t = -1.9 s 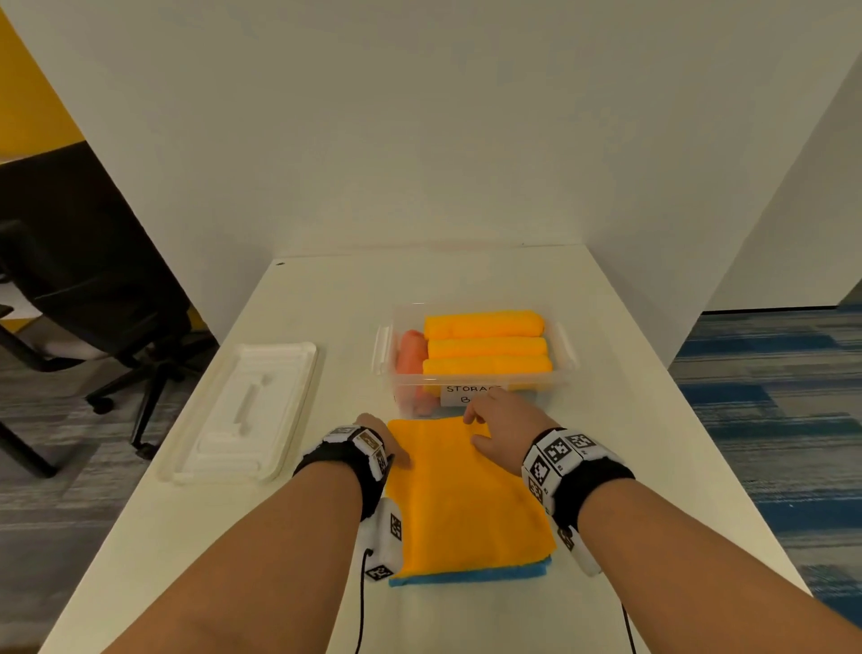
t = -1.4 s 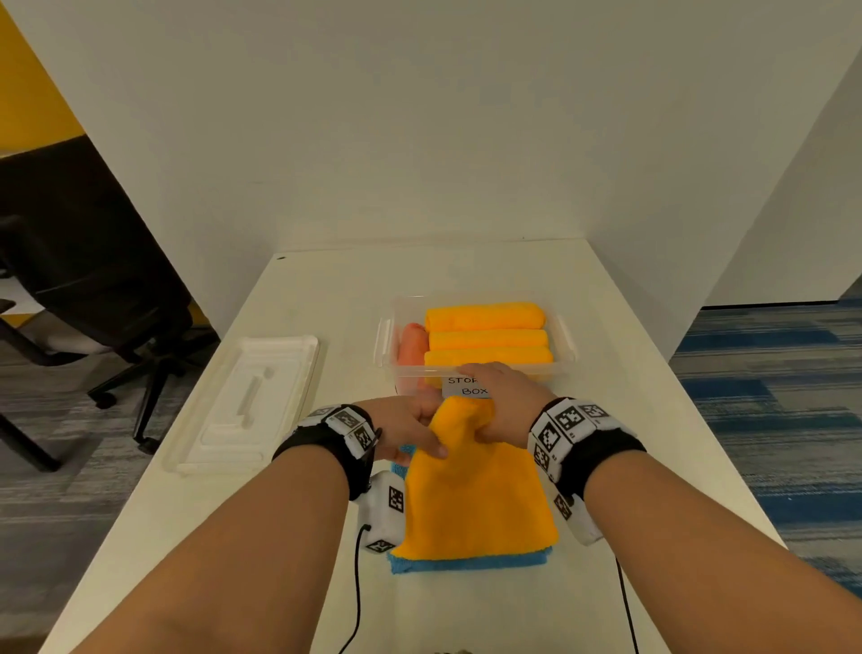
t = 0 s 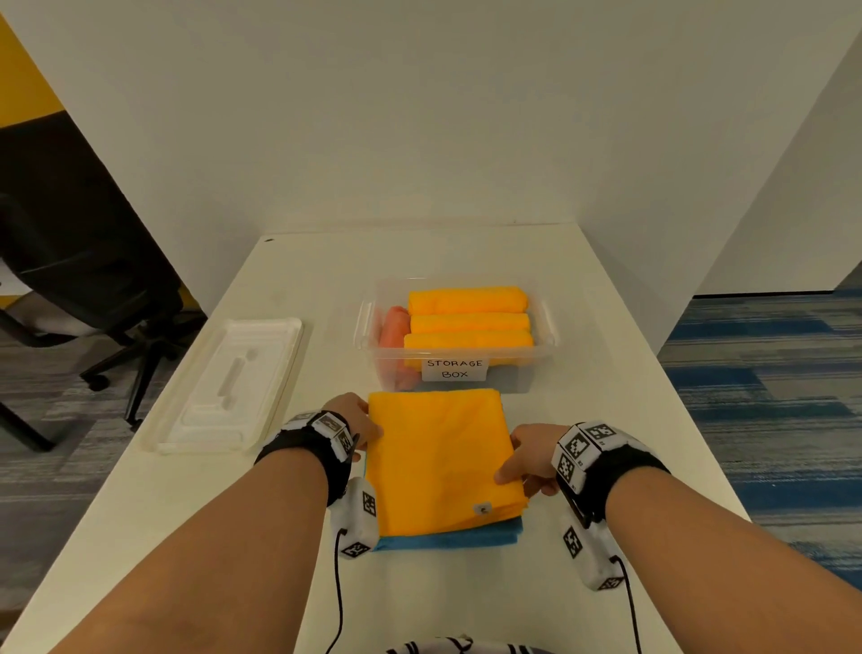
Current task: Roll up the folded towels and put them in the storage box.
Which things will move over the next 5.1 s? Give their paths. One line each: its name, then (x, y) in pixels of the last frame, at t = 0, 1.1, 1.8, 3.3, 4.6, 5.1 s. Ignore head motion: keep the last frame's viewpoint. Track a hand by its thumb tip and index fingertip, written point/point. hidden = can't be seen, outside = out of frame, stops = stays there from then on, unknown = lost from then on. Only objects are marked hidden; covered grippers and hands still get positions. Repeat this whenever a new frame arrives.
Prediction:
yellow towel: (442, 461) (441, 472) (438, 474) (412, 452) (421, 410) (422, 312)
left hand: (377, 433)/(372, 420) (375, 419)/(373, 405) (400, 437)/(391, 408) (417, 440)/(402, 423) (404, 408)/(407, 384) (382, 323)/(361, 298)
right hand: (495, 478)/(507, 468) (465, 399)/(443, 392) (446, 420)/(443, 410) (433, 420)/(428, 401) (406, 425)/(425, 412) (417, 327)/(430, 324)

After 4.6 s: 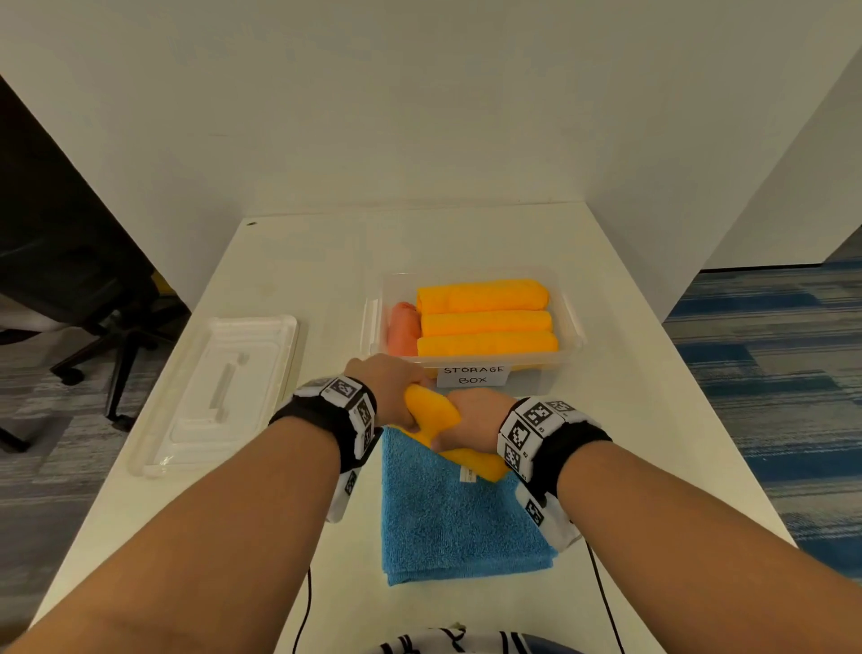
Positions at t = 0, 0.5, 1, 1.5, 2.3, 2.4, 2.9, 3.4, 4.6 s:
yellow towel: (442, 427) (439, 319) (437, 281) (423, 314) (422, 349) (423, 349) (419, 352) (424, 365) (418, 363)
clear plastic storage box: (473, 334) (473, 334) (488, 327) stops
left hand: (423, 425)/(424, 398) (393, 329)/(366, 299) (405, 356)/(396, 361) (423, 276)/(393, 266) (416, 314)/(404, 294) (412, 315)/(402, 295) (427, 303)/(406, 286) (415, 309)/(410, 302) (424, 344)/(413, 331)
right hand: (427, 447)/(446, 430) (435, 338)/(448, 331) (423, 299)/(447, 289) (408, 327)/(435, 323) (412, 376)/(429, 369) (407, 377)/(425, 381) (424, 374)/(437, 358) (425, 389)/(448, 391) (424, 389)/(450, 391)

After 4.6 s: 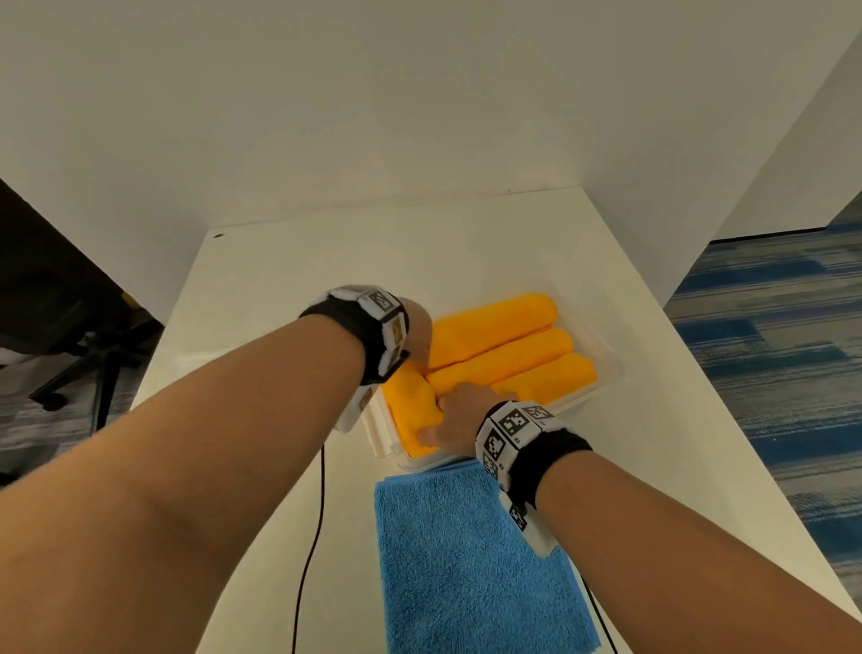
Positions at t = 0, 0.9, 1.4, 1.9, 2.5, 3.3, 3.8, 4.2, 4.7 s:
yellow towel: (408, 395) (412, 398) (413, 399) (414, 403) (419, 412) (411, 402) stops
left hand: (414, 369)/(401, 351) (399, 361)/(382, 346) (394, 362)/(388, 346) (400, 347)/(407, 351) (366, 416)/(383, 391) (403, 370)/(388, 332) (401, 355)/(366, 344) (400, 351)/(365, 342) (391, 373)/(364, 350)
right hand: (415, 434)/(445, 430) (421, 433)/(450, 426) (422, 426)/(445, 409) (426, 438)/(446, 414) (425, 439)/(446, 420) (405, 455)/(438, 425) (410, 460)/(440, 429) (435, 462)/(447, 443) (432, 459)/(444, 444)

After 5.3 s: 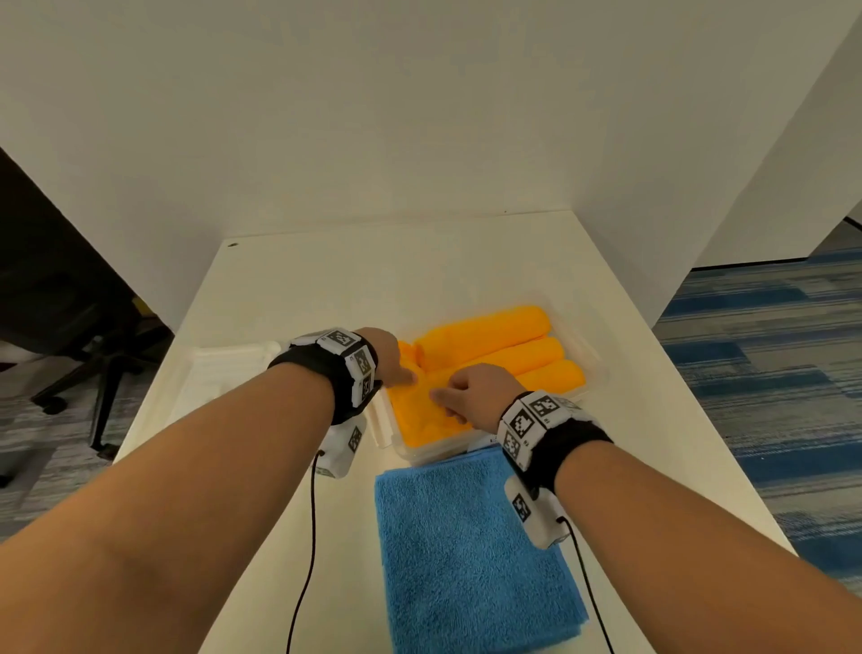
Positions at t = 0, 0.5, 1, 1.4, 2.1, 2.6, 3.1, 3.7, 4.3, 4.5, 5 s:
yellow towel: (416, 399) (410, 359) stops
blue towel: (471, 553) (471, 553) (471, 553) (473, 554) (478, 556) (473, 532) (438, 518) (429, 479) (446, 518) (454, 528) (464, 527)
left hand: (412, 372)/(379, 382) (417, 390)/(384, 392) (414, 442)/(395, 449) (405, 488)/(386, 476) (447, 470)/(452, 461) (436, 501)/(442, 487) (405, 477)/(425, 461) (367, 443)/(369, 440) (374, 460)/(370, 438) (379, 471)/(365, 440) (366, 464)/(372, 442)
right hand: (431, 388)/(452, 412) (451, 422)/(458, 428) (493, 463)/(506, 434) (502, 476)/(528, 453) (465, 497)/(486, 480) (476, 470)/(486, 458) (450, 486)/(465, 464) (428, 427)/(439, 431) (465, 451)/(489, 469) (486, 476)/(519, 494) (505, 503)/(530, 502)

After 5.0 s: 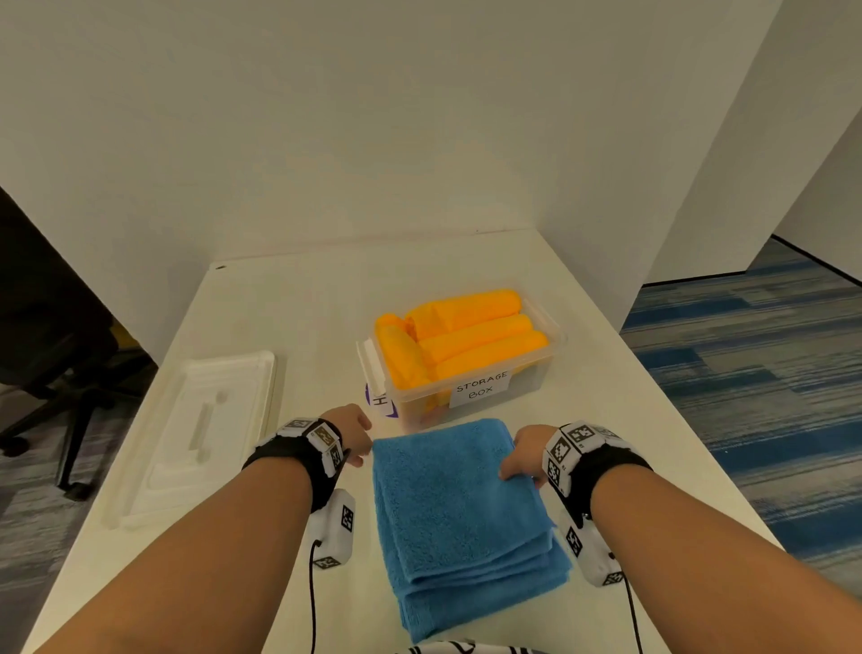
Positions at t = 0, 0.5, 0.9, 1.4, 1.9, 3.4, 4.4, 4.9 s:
yellow towel: (401, 351) (401, 351) (401, 351) (395, 365) (396, 375) (395, 375) (394, 353) (394, 353)
left hand: (364, 448)/(368, 430) (385, 354)/(363, 344) (390, 369)/(361, 331) (385, 328)/(395, 328) (410, 351)/(389, 362) (397, 334)/(398, 331) (381, 434)/(359, 453) (396, 452)/(399, 443)
right hand: (493, 473)/(515, 473) (461, 363)/(462, 366) (415, 374)/(427, 380) (390, 386)/(411, 378) (391, 385)/(413, 390) (411, 381)/(411, 373) (454, 422)/(453, 393) (451, 431)/(449, 402)

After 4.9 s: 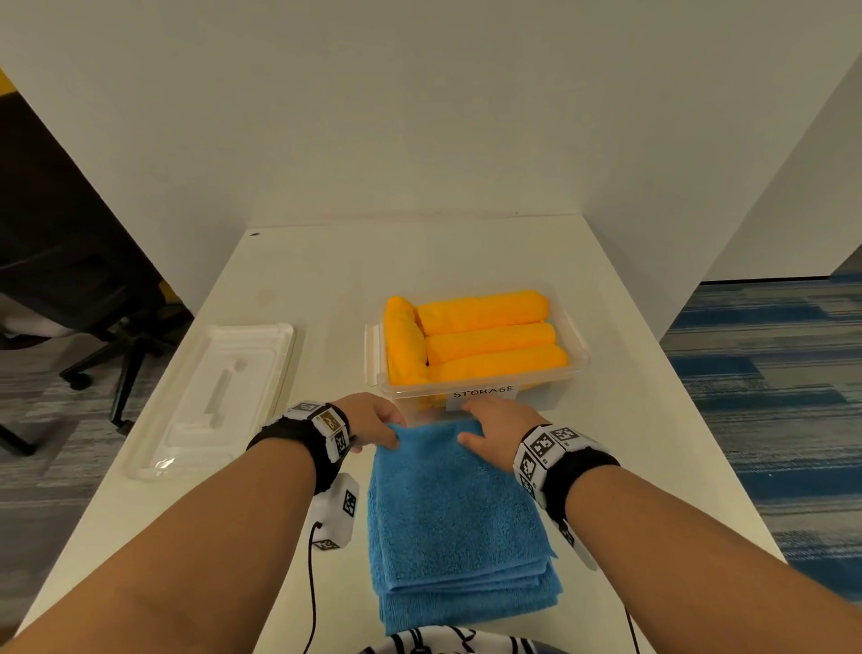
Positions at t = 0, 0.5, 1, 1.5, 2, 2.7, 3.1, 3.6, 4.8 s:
blue towel: (455, 503) (456, 500) (457, 498) (454, 500) (450, 501) (461, 515) (464, 517) (463, 522) (461, 526)
left hand: (396, 444)/(401, 435) (389, 442)/(388, 420) (399, 466)/(378, 467) (387, 504)/(374, 498) (396, 515)/(374, 510) (358, 497)/(350, 502) (399, 439)/(384, 439) (409, 461)/(395, 444) (394, 464)/(405, 456)
right hand: (454, 430)/(457, 398) (468, 447)/(487, 442) (485, 447)/(511, 400) (502, 484)/(528, 493) (492, 505)/(521, 493) (501, 477)/(546, 495) (482, 446)/(506, 415) (466, 460)/(466, 424) (492, 451)/(467, 451)

